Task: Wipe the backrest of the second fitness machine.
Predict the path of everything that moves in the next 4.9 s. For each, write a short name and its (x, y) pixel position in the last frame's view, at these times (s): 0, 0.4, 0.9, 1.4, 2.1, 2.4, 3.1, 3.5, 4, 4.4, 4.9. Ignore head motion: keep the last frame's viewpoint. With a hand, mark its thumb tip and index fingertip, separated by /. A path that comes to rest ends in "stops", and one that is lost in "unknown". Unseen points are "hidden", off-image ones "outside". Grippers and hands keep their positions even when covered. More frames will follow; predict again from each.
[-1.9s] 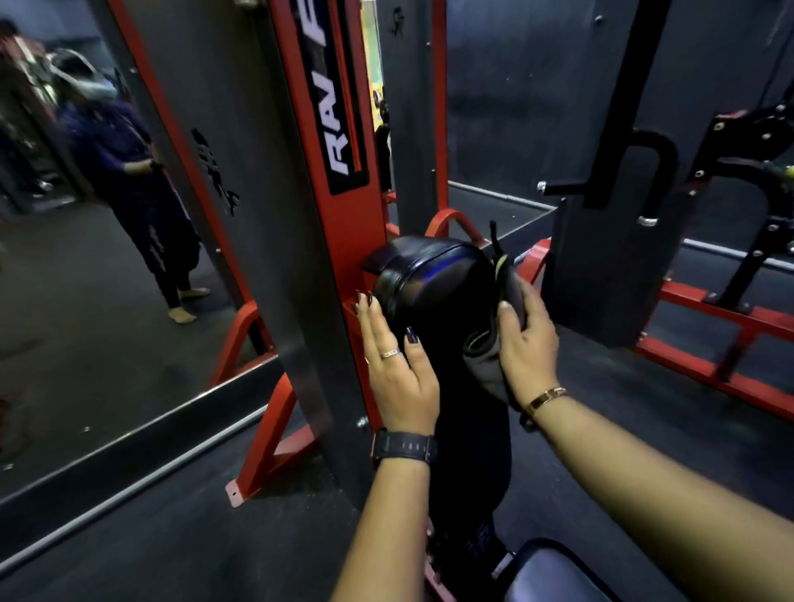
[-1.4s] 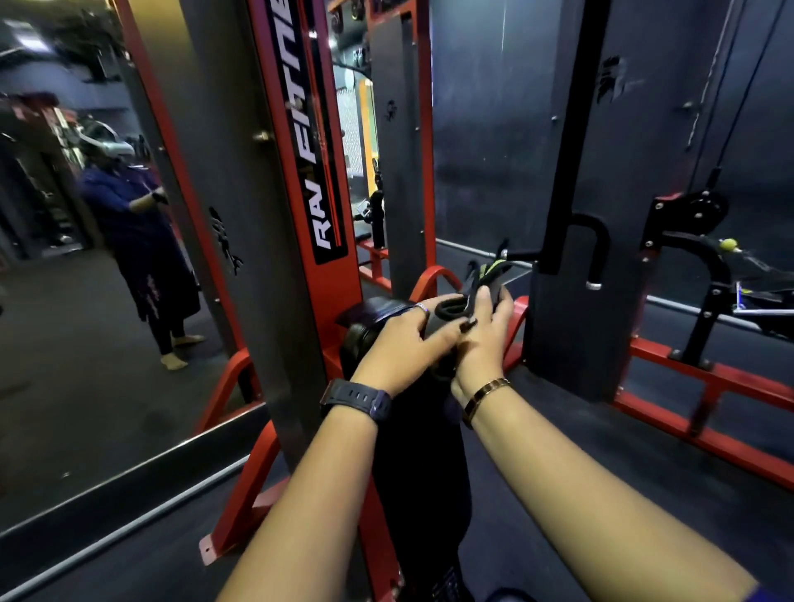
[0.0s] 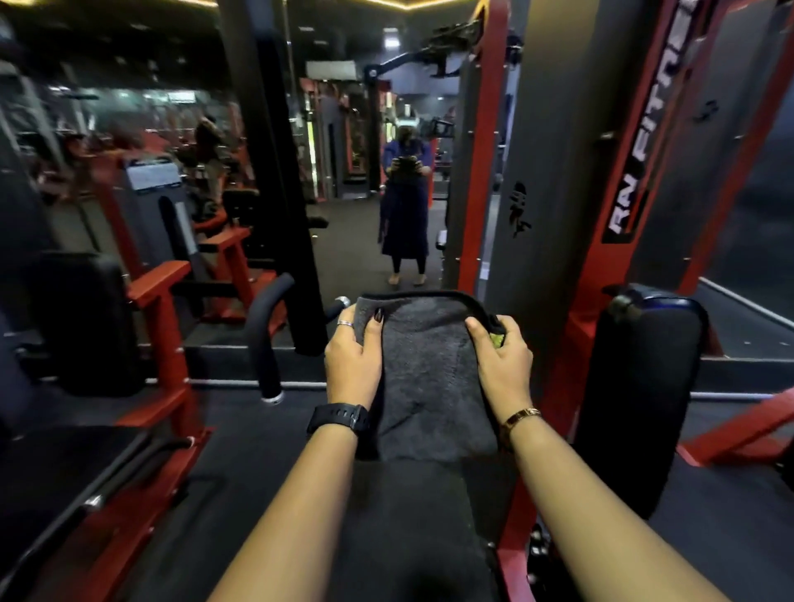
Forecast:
grey and green cleaning cloth: (428, 372) (347, 393) (191, 502) (60, 510) outside (33, 332) (114, 281) (90, 269) (67, 272) (77, 264) (66, 260)
left hand: (368, 316)/(363, 301) (262, 353)/(251, 337) (33, 496)/(3, 476) outside outside outside (60, 254)/(53, 248) (39, 244)/(32, 242) (22, 251)/(16, 252) (40, 248)/(33, 248) (49, 241)/(49, 244)
right hand: (467, 319)/(474, 320) (374, 323)/(382, 323) (220, 391)/(232, 388) (93, 392)/(113, 393) (43, 302)/(63, 307) (69, 269)/(87, 274) (140, 242)/(155, 248) (111, 233)/(126, 239) (88, 240)/(99, 249) (99, 241)/(116, 234) (62, 272)/(71, 249)

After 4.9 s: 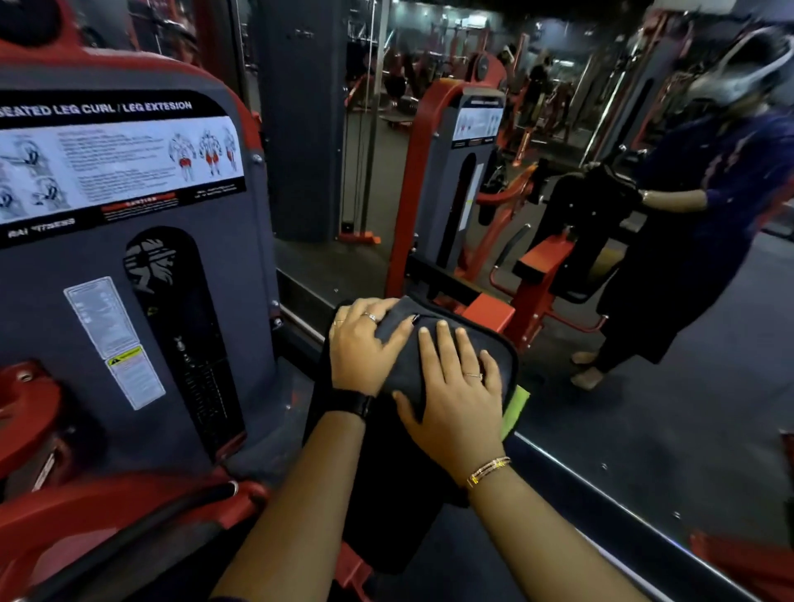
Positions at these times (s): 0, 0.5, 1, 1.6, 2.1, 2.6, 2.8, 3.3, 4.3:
grey and green cleaning cloth: (416, 366) (392, 368) (381, 376) (397, 384) (405, 394) (395, 387) (391, 381) (445, 426) (394, 390)
left hand: (404, 314)/(396, 304) (356, 304)/(375, 295) (351, 306)/(369, 293) (352, 308)/(369, 298) (352, 308)/(369, 299) (351, 309)/(369, 299) (352, 306)/(368, 296) (351, 308)/(368, 295) (330, 348)/(328, 320)
right hand: (402, 395)/(432, 337) (385, 376)/(408, 316) (383, 366)/(396, 319) (388, 389)/(369, 347) (402, 362)/(397, 324) (386, 350)/(396, 310) (378, 358)/(390, 301) (430, 450)/(413, 414) (387, 399)/(370, 357)

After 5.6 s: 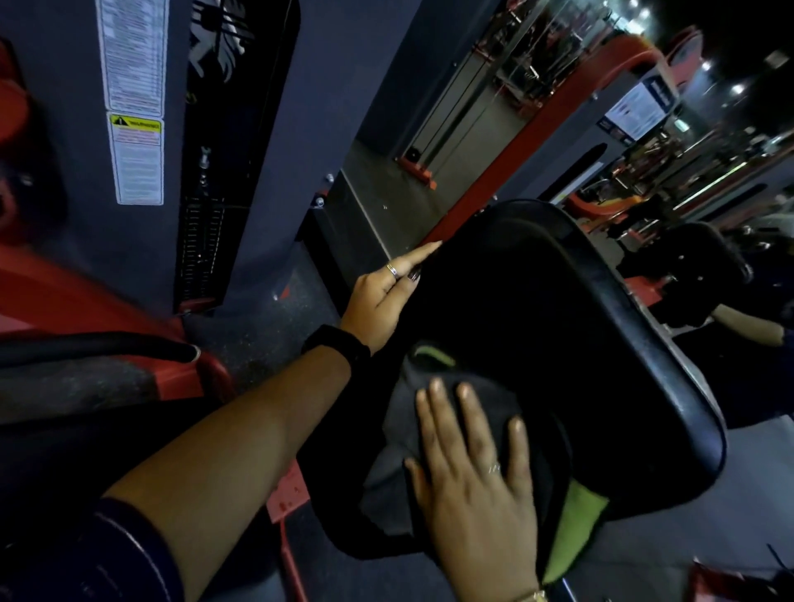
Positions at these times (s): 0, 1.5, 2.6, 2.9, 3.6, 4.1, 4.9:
grey and green cleaning cloth: (465, 441) (432, 480) hidden hidden (429, 451) (384, 465) (385, 500)
left hand: (417, 276)/(435, 247) (395, 321)/(403, 276) unknown
right hand: (428, 453)/(437, 391) (404, 493)/(396, 437) unknown

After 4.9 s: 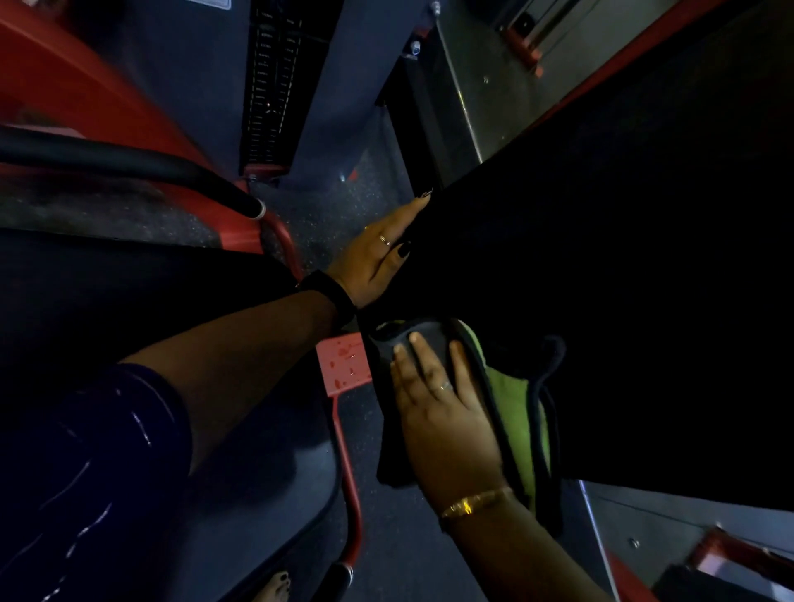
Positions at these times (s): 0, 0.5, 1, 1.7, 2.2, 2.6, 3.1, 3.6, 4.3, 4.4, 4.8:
grey and green cleaning cloth: (471, 403) (480, 368) (502, 407) outside outside outside (781, 499) (723, 502) (723, 486) (640, 482) (757, 508)
left hand: (415, 231)/(415, 190) (417, 232)/(419, 192) (470, 206)/(468, 159) outside outside outside outside outside outside outside outside
right hand: (389, 401)/(384, 341) (442, 363)/(436, 316) (464, 411)/(461, 347) outside outside outside (779, 490)/outside (729, 491)/outside (750, 450)/outside (661, 462)/(726, 471) (779, 468)/outside

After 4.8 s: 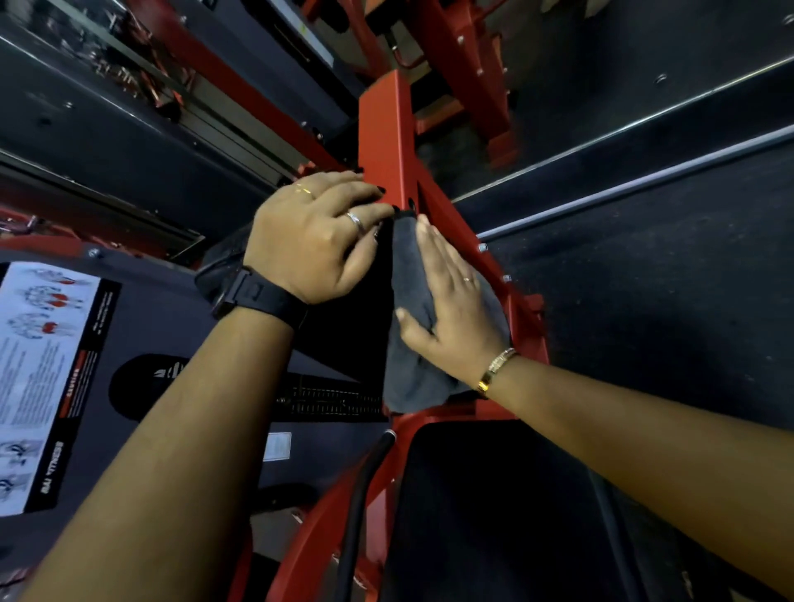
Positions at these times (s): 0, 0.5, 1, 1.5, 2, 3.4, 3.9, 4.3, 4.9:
grey and green cleaning cloth: (424, 323) (452, 338) (466, 345) (484, 357) (500, 374) (450, 374) (359, 308) (334, 217) (333, 259)
left hand: (383, 221)/(391, 203) (396, 234)/(401, 213) (433, 251)/(407, 240) (448, 280)/(425, 289) (461, 292)/(436, 296) (424, 247)/(409, 229) (251, 218)/(270, 195) (217, 250)/(233, 223) (209, 268)/(209, 235)
right hand: (405, 312)/(426, 232) (429, 337)/(456, 254) (454, 338)/(470, 267) (467, 352)/(483, 289) (490, 361)/(504, 320) (466, 301)/(466, 291) (333, 262)/(359, 218) (289, 238)/(276, 162) (252, 246)/(224, 192)

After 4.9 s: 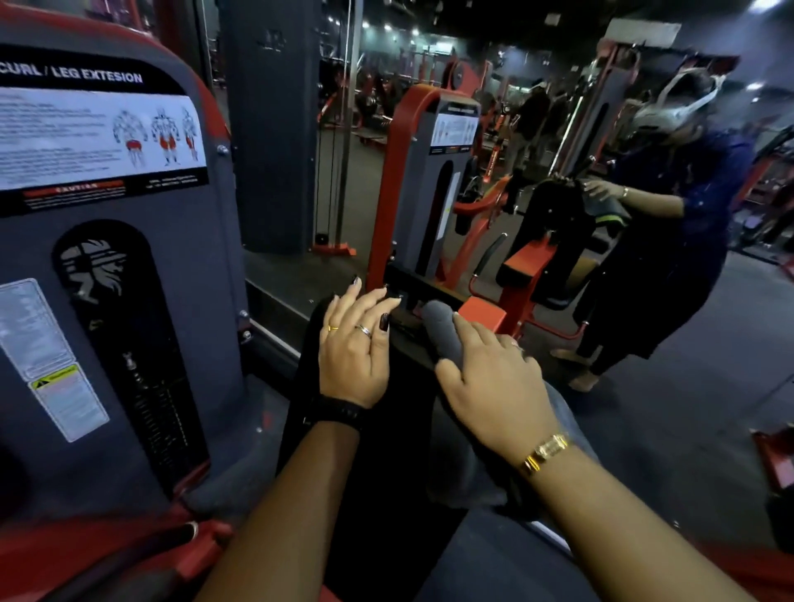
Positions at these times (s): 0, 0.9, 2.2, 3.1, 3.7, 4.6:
grey and green cleaning cloth: (478, 422) (428, 394) (338, 357) (332, 373) (399, 377) (470, 405)
left hand: (377, 316)/(392, 295) (342, 400)/(312, 371) (298, 470)/(276, 460) (290, 472)/(280, 452) (330, 370)/(300, 341) (442, 336)/(446, 313)
right hand: (441, 354)/(452, 304) (364, 357)/(360, 284) (285, 410)/(272, 390) (278, 446)/(263, 414) (380, 365)/(372, 292) (488, 363)/(524, 320)

